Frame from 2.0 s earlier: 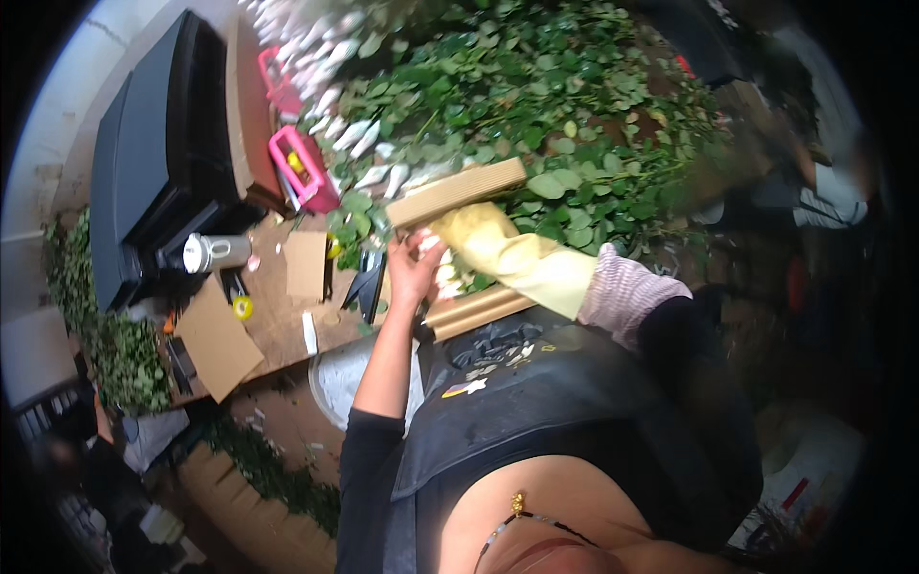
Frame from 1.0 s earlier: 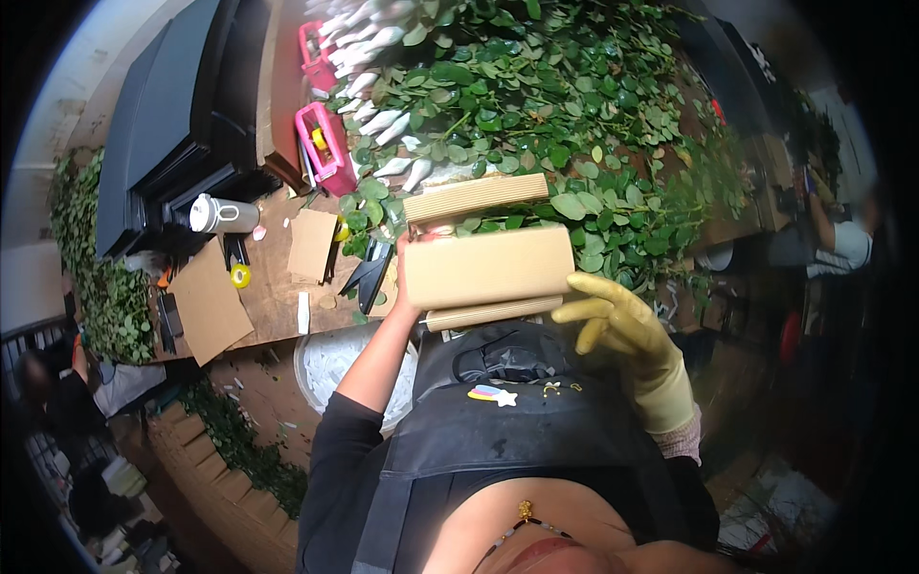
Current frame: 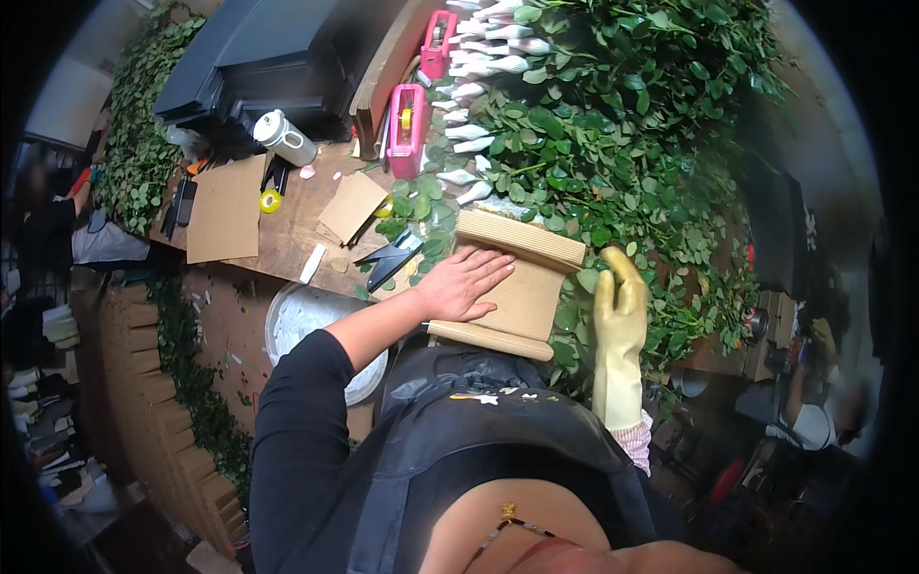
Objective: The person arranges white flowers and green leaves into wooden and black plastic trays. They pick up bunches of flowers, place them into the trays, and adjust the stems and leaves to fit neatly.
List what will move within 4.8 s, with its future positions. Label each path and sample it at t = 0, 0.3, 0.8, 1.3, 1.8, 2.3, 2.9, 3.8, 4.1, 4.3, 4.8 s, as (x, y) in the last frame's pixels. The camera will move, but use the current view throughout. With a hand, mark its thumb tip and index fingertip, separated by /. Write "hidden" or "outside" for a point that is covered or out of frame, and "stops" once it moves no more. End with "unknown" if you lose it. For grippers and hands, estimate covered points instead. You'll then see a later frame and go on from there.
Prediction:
corrugated cardboard wrapper: (510, 287) (512, 288) (529, 242) (527, 245) (525, 262) (518, 278) stops
small cardboard divider: (353, 205) (353, 205) (348, 202) (361, 207) (492, 290) (481, 288) (481, 279) (481, 284) (488, 285) (490, 266) (490, 266)
long-stemmed rose: hidden hidden hidden hidden hidden hidden hidden (494, 194) (543, 239) (560, 334) (547, 334)
white mesh bud sleeve: hidden hidden hidden hidden hidden hidden hidden (310, 297) (409, 219) (454, 312) (471, 317)
left hand: (494, 305)/(511, 265) (496, 304)/(513, 263) (514, 292)/(527, 266) (514, 297)/(531, 269) (491, 309)/(508, 280) (427, 277)/(438, 259) (467, 304)/(473, 294) (449, 302)/(466, 290) (456, 311)/(470, 281) (460, 323)/(472, 262) (450, 324)/(461, 304)
right hand: (599, 274)/(602, 260) (588, 290)/(591, 281) (345, 218)/(339, 198) (386, 228)/(381, 221) (503, 284)/(501, 284) (494, 281)/(501, 292) (495, 321)/(505, 323) (535, 200)/(513, 183) (566, 247)/(569, 248) (577, 345)/(582, 347) (572, 205)/(571, 203)

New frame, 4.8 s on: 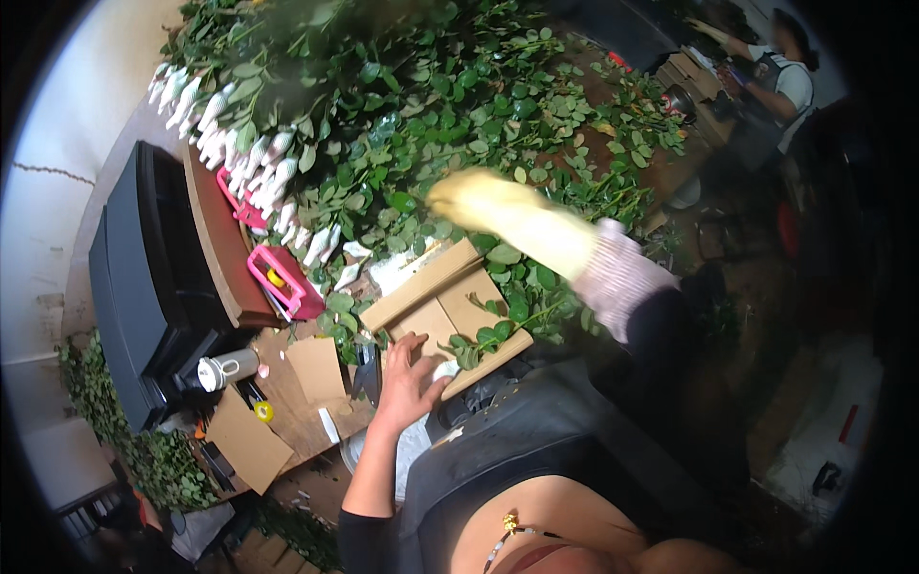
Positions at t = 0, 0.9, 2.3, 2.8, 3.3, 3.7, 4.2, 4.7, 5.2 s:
long-stemmed rose: hidden (509, 258) (509, 307) stops
long-stemmed rose: hidden hidden (445, 187) (375, 183) hidden hidden hidden hidden hidden
long-stemmed rose: hidden hidden hidden hidden (364, 307) (348, 249) (381, 200) hidden hidden
long-stemmed rose: hidden hidden hidden hidden hidden hidden hidden (428, 209) (395, 224)
left hand: (447, 381)/(441, 361) (449, 375)/(427, 327) (449, 367)/(444, 348) stops
right hand: (441, 208)/(442, 204) (550, 244)/(524, 251) (465, 165)/(449, 154) (389, 179)/(397, 182) (377, 276)/(359, 267) (370, 244)/(375, 240) (441, 201)/(408, 170) (468, 197)/(465, 194) (430, 222)/(412, 220)

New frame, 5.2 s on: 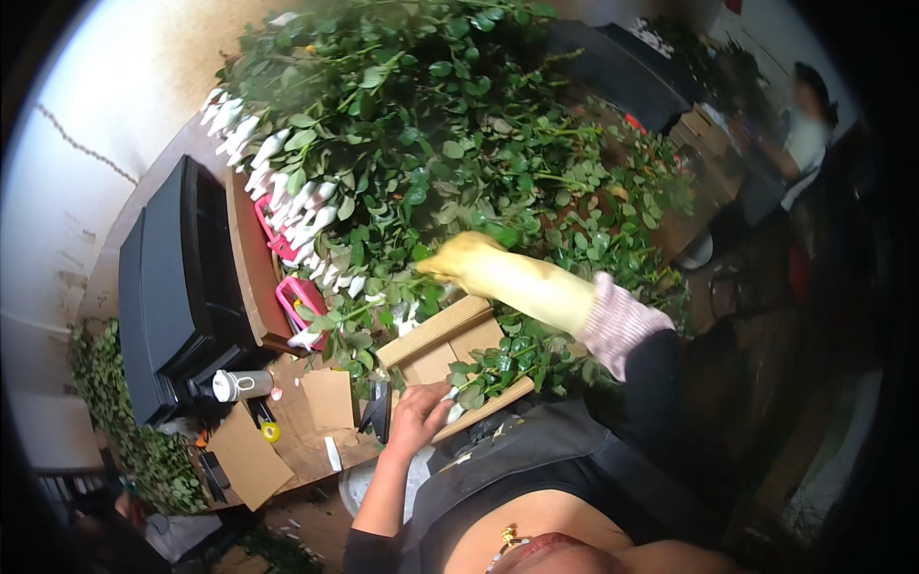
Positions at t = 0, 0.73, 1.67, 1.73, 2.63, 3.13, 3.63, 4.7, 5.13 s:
long-stemmed rose: (416, 273) (552, 325) (527, 345) (527, 345) (527, 345) (527, 345) (527, 345) hidden hidden
bunch of leafy roses: hidden (393, 53) (392, 63) (412, 65) (508, 225) (483, 155) (480, 172) hidden hidden
long-stemmed rose: hidden hidden hidden hidden hidden hidden (484, 266) (532, 333) (510, 338)
bunch of leafy roses: hidden hidden hidden hidden hidden hidden hidden (461, 182) (447, 199)
left hand: (450, 404)/(448, 389) (457, 396)/(428, 360) (452, 390)/(445, 378) (453, 390)/(447, 378) (444, 386)/(440, 373) (440, 384)/(435, 372) (439, 384)/(435, 373) (444, 384)/(431, 355) (440, 385)/(426, 357)
right hand: (449, 273)/(432, 270) (590, 320)/(573, 313) (435, 50)/(428, 35) (455, 61)/(445, 44) (590, 223)/(581, 201) (567, 149)/(542, 127) (515, 266)/(505, 257) (571, 327)/(554, 320) (479, 188)/(469, 181)

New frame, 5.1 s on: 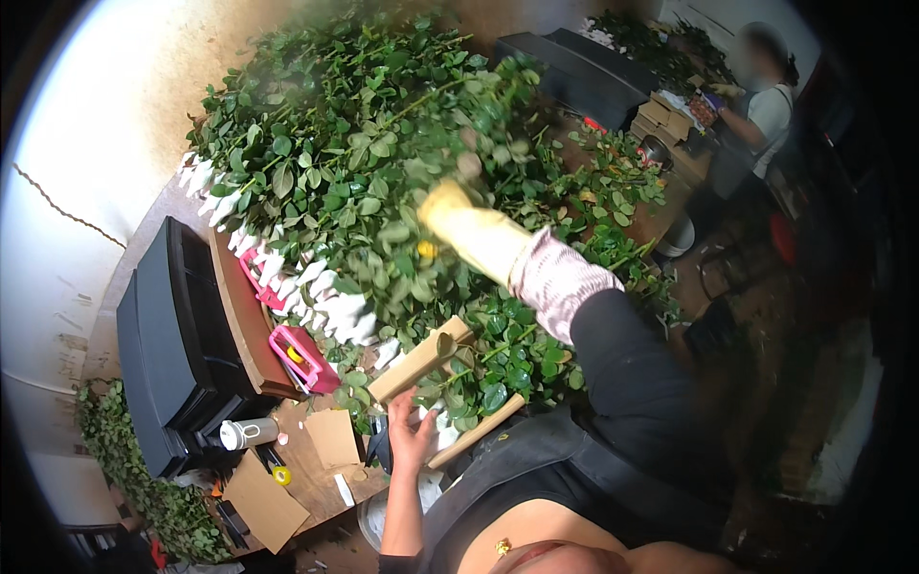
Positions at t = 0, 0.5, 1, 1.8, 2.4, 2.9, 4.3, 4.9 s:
bunch of leafy roses: (424, 230) (464, 282) (436, 290) (436, 290) (436, 290) hidden hidden hidden
long-stemmed rose: hidden hidden hidden (362, 150) (354, 148) (399, 243) (465, 371) (458, 360)
white mesh bud sleeve: hidden hidden hidden hidden (244, 195) (303, 353) (415, 385) (423, 378)
right hand: (453, 215)/(442, 209) (489, 287)/(479, 280) (471, 239)/(459, 226) (482, 288)/(452, 260) (372, 154)/(365, 138) (423, 214)/(416, 209) (448, 386)/(448, 367) (455, 372)/(457, 362)

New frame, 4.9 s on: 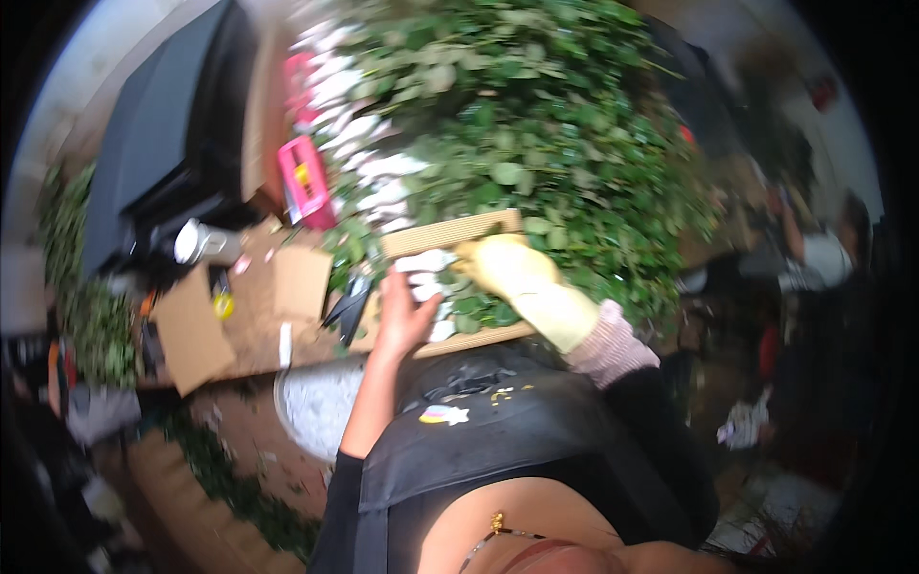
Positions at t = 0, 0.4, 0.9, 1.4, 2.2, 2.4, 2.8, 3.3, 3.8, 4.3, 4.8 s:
long-stemmed rose: (513, 275) (513, 275) (513, 275) (513, 275) (513, 275) (513, 275) (513, 275) (513, 275) (493, 279) (472, 284) (449, 289)
long-stemmed rose: (481, 255) (463, 255) (456, 256) stops
white mesh bud sleeve: (422, 261) (427, 262) (359, 299) hidden hidden hidden hidden hidden hidden hidden hidden
white mesh bud sleeves: hidden hidden (420, 283) (416, 285) (363, 317) (407, 317) (379, 338) (410, 359) hidden hidden hidden
white mesh bud sleeve: (441, 330) (441, 330) (441, 330) (441, 330) (441, 330) (441, 330) (441, 330) (422, 331) hidden hidden hidden
left hand: (435, 297)/(413, 265) (431, 270)/(413, 264) (365, 287)/(371, 294) (387, 279)/(395, 296) (382, 306)/(378, 310) (424, 312)/(416, 316) (406, 336)/(388, 334) (398, 321)/(405, 331) (423, 336)/(382, 304) (445, 338)/(417, 280) (438, 321)/(419, 284)
right hand: (462, 268)/(465, 259) (460, 269)/(466, 257) (464, 272)/(468, 256) (458, 272)/(464, 256) (471, 307)/(461, 257) (470, 304)/(459, 255) (463, 314)/(447, 283) (466, 327)/(478, 316) (455, 323)/(458, 316) (450, 313)/(450, 304) (453, 299)/(456, 287)

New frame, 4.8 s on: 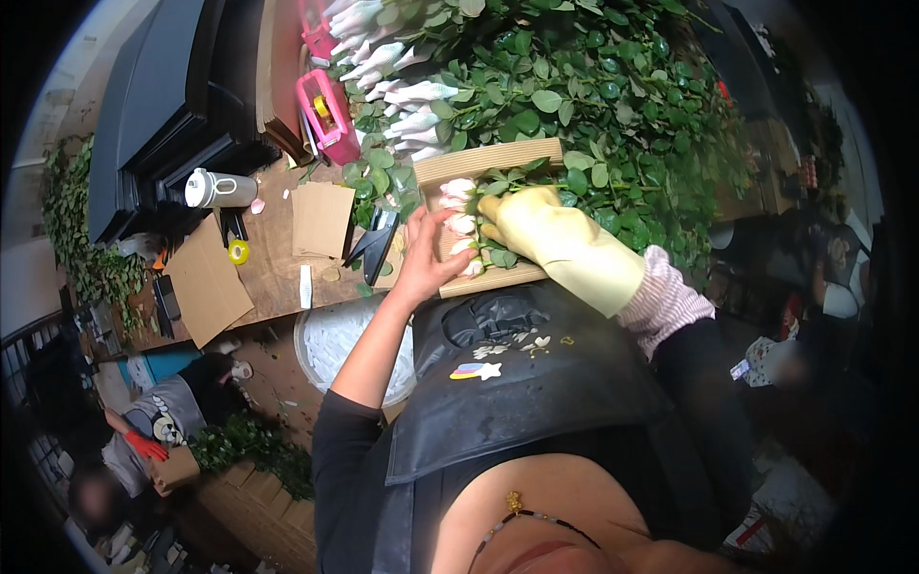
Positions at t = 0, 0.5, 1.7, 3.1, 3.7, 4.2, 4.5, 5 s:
corrugated cardboard wrapper: (491, 204) (491, 204) (491, 204) (491, 204) (491, 204) (491, 204) (491, 204) (507, 269)
small cardboard divider: (322, 218) (322, 218) (322, 218) (323, 212) (312, 211) (479, 227) stops
left hand: (469, 256)/(450, 216) (469, 238)/(457, 228) (464, 219)/(447, 207) (364, 223)/(326, 206) (348, 231)/(288, 209) (422, 232)/(417, 211) (483, 263)/(476, 188) (478, 270)/(469, 195)
right hand: (488, 231)/(491, 219) (493, 234)/(491, 213) (493, 205)/(480, 192) (511, 221)/(493, 186) (493, 244)/(487, 208) (498, 210)/(500, 221) (494, 214)/(499, 219) (555, 298)/(545, 279)

